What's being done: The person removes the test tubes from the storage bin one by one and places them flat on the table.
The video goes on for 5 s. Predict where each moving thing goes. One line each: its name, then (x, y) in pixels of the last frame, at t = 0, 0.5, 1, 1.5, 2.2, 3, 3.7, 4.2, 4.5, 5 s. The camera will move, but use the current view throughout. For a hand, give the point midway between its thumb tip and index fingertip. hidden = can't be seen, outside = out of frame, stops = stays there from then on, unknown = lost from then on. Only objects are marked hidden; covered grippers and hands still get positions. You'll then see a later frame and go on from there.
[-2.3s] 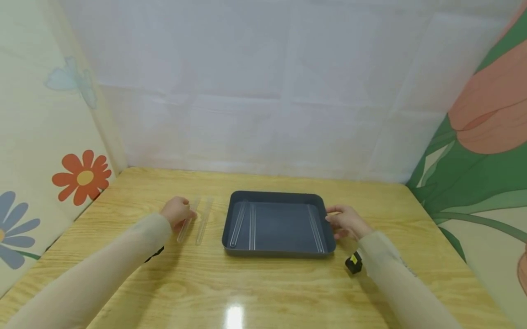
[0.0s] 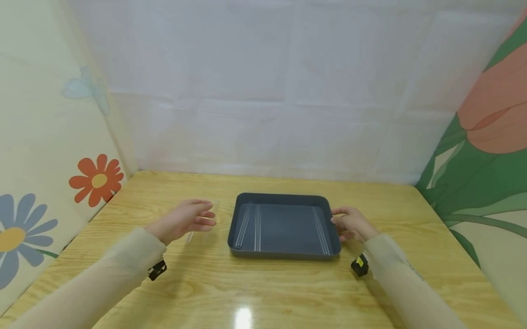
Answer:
left hand: (202, 205) (214, 207) (227, 205) (242, 208) (258, 208) (273, 216) (288, 216) (290, 218) (292, 219) (297, 219)

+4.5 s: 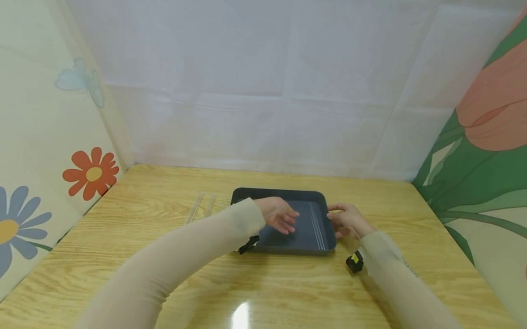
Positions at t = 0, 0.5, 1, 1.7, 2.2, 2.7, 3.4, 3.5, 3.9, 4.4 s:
clear glass test tube: (316, 226) (316, 226) (316, 226) (316, 226) (316, 226) (311, 226) (307, 221) (307, 219) (304, 212) (302, 212)
left hand: (288, 215) (293, 215) (299, 216) (303, 214) (308, 217) (303, 216) (302, 213) (301, 208) (297, 196) (296, 197)

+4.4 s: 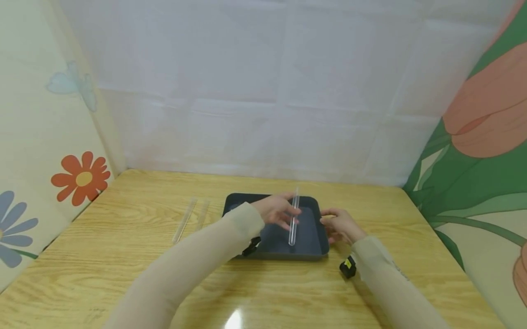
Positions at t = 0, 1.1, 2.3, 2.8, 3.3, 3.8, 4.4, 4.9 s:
clear glass test tube: (295, 217) (274, 219) (244, 211) (235, 212) (229, 214) (223, 215) (211, 213) (202, 214)
left hand: (289, 202) (269, 202) (239, 195) (230, 196) (223, 198) (218, 199) (206, 196) (197, 196)

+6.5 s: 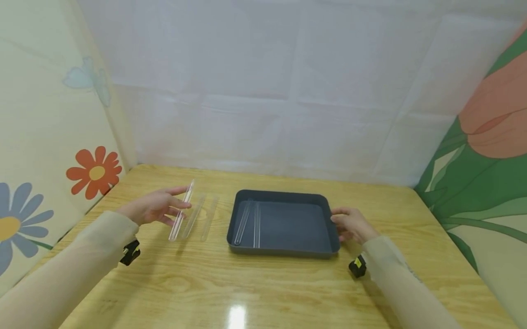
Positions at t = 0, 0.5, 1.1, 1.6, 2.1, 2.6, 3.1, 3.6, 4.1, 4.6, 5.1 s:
left hand: (181, 194) (176, 194) (173, 197) (174, 201) (175, 202) (177, 203) (176, 205) (172, 203) (164, 200) (162, 199) (168, 200)

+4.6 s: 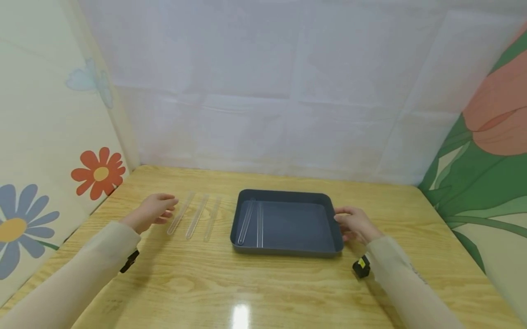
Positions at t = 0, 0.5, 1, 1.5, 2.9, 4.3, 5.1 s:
left hand: (165, 199) (171, 200) (180, 204) (185, 206) (220, 207) (243, 207) (249, 215)

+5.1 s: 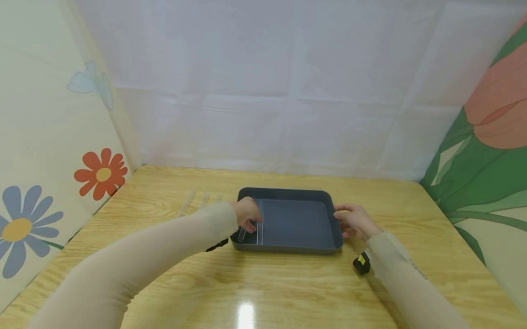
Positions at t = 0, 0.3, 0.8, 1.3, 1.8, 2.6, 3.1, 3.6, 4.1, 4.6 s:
clear glass test tube: (260, 222) (260, 222) (261, 224) (262, 225) (261, 220) (260, 217) (260, 216) (255, 215) (250, 215) (242, 215)
left hand: (250, 214) (253, 214) (255, 224) (254, 228) (255, 215) (255, 206) (253, 204) (249, 204) (244, 203) (236, 202)

